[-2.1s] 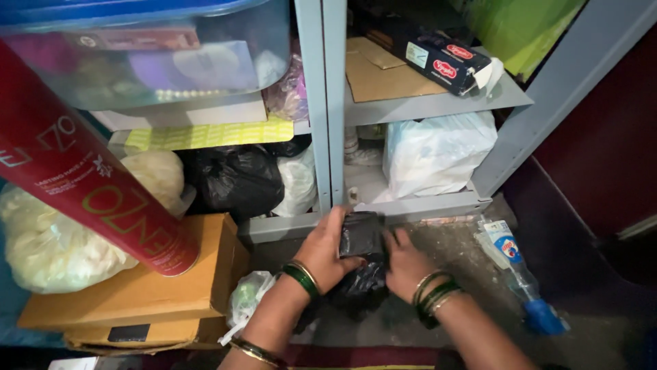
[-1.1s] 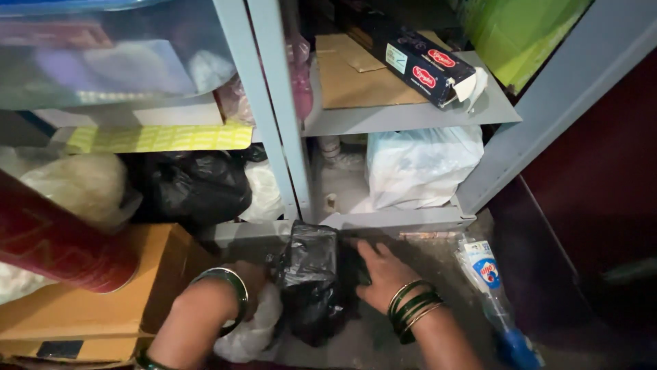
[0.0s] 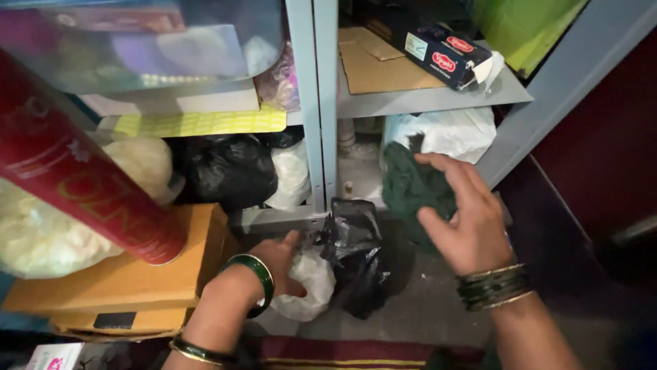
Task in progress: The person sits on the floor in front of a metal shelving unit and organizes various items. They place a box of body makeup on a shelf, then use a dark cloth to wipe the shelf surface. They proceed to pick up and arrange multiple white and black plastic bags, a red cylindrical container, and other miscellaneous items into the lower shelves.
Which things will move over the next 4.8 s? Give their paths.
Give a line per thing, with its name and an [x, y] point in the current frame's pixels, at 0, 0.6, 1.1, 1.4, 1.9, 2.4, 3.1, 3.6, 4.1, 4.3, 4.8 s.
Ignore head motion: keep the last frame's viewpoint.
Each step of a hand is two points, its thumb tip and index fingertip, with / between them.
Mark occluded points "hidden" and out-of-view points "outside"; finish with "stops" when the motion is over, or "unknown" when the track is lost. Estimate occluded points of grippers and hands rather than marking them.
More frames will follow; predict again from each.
dark green cloth: [413, 193] [296, 272] [362, 273] [428, 206] [429, 276] stops
red ENZO spray can: [77, 170] [77, 170] [77, 170] [77, 170] [37, 167] [378, 196] [407, 177] [399, 177] [407, 175] [397, 158] [365, 132]
small knotted white plastic bag: [306, 284] [296, 297] [305, 288] [285, 274] stops
left hand: [301, 298]/[294, 236] [306, 275]/[303, 259] [313, 286]/[297, 227] [208, 204]/[165, 189] [153, 203]/outside [392, 241]/[370, 183] [358, 249]/[363, 199] [353, 246]/[359, 200] stops
right hand: [425, 214]/[421, 162] [317, 304]/[302, 250] [378, 281]/[378, 220] [434, 223]/[447, 176] [404, 221]/[405, 188] [432, 255]/[437, 185] [409, 187]/[406, 174] [401, 182]/[398, 165] [412, 177]/[417, 156] [401, 145]/[403, 127] [393, 97]/[380, 91]

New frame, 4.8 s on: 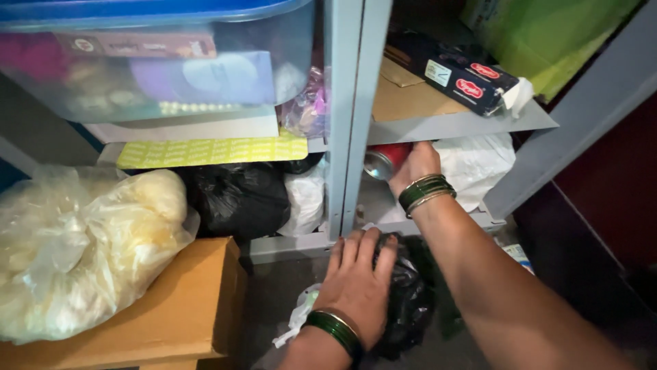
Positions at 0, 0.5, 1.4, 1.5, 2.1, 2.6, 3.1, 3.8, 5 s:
red ENZO spray can: [388, 159] [375, 155] [383, 154] stops
left hand: [381, 283]/[389, 233] [381, 281]/[391, 234] [386, 276]/[395, 233] [386, 278]/[395, 233] [386, 318]/[394, 257] [392, 302]/[396, 247] [395, 308]/[399, 250] [392, 317]/[397, 261] outside/[91, 359]
right hand: [414, 123]/[399, 118] [386, 124]/[375, 132] [441, 226]/[436, 196] [445, 252]/[440, 215] [411, 306]/[409, 266] [421, 277]/[411, 245] [415, 284]/[407, 248] [407, 295]/[400, 254] outside

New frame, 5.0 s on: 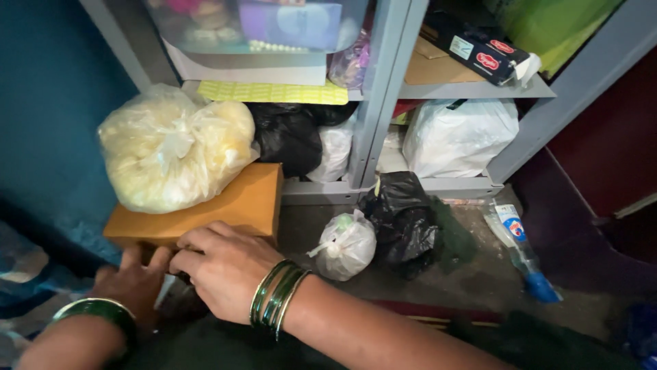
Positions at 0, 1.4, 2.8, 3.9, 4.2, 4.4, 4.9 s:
black plastic bag with boxy contents: [400, 221] [453, 213] [425, 169] [418, 153] [419, 150] [418, 152] [416, 155]
dark green cloth: [452, 238] [452, 238] [452, 238] [422, 217] [464, 224] stops
small white box with pink logo: [170, 292] [445, 141] hidden hidden hidden hidden hidden
left hand: [175, 311]/[169, 254] [441, 164]/[461, 153] [415, 138]/[422, 116] [410, 137]/[407, 117] [408, 136]/[405, 118] [410, 136]/[407, 131] [407, 148]/[417, 116]
right hand: [196, 281]/[177, 268] [476, 230]/[471, 180] [452, 173]/[445, 135] [428, 193]/[423, 187] [387, 198]/[397, 165] [374, 194]/[380, 169] [397, 205]/[396, 186]

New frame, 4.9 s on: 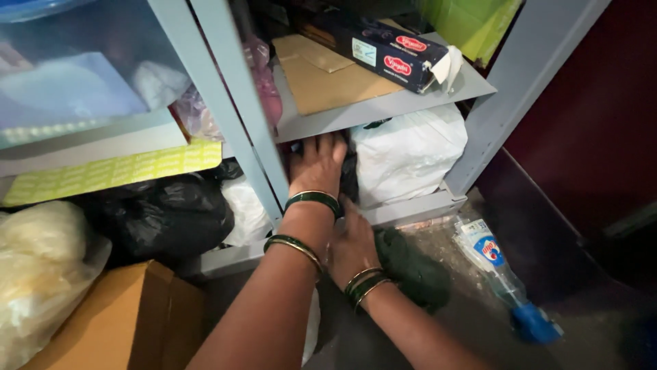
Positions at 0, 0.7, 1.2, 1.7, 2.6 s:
black plastic bag with boxy contents: [346, 177] [351, 170] [352, 174] [326, 161] [323, 170]
left hand: [333, 170]/[337, 129] [361, 181]/[331, 127] [341, 167]/[363, 137] [352, 199]/[323, 178] [350, 223]/[334, 203]
right hand: [332, 245]/[329, 220] [353, 210]/[371, 175] [330, 220]/[337, 202] [350, 186]/[332, 194] [356, 191]/[346, 183]

